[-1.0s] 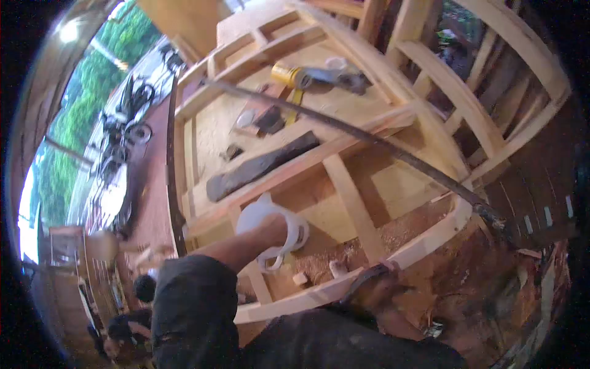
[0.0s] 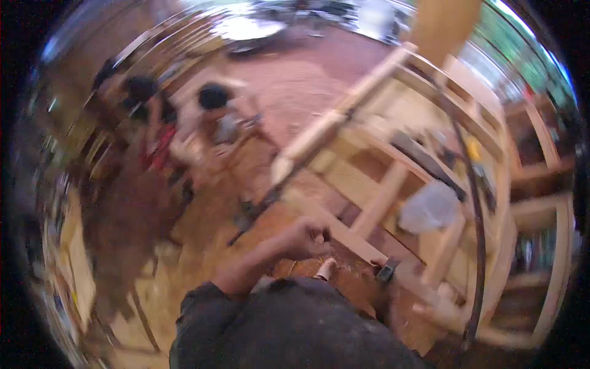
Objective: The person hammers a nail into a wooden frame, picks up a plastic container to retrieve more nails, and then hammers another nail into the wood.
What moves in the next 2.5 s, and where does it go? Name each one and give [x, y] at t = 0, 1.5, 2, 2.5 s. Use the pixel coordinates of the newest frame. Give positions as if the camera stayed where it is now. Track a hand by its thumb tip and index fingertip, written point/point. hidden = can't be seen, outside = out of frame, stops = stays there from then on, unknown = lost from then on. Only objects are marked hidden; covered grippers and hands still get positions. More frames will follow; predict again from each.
metal claw hammer: [387, 271] [188, 192] [198, 189] [250, 187]
small bunch of nails: [324, 240] hidden [190, 175] hidden
left hand: [330, 243]/[331, 239] [169, 181]/[166, 179] [192, 179]/[192, 175] [253, 141]/[257, 144]
right hand: [383, 267]/[379, 259] [178, 186]/[185, 185] [191, 180]/[200, 178] [245, 170]/[256, 174]

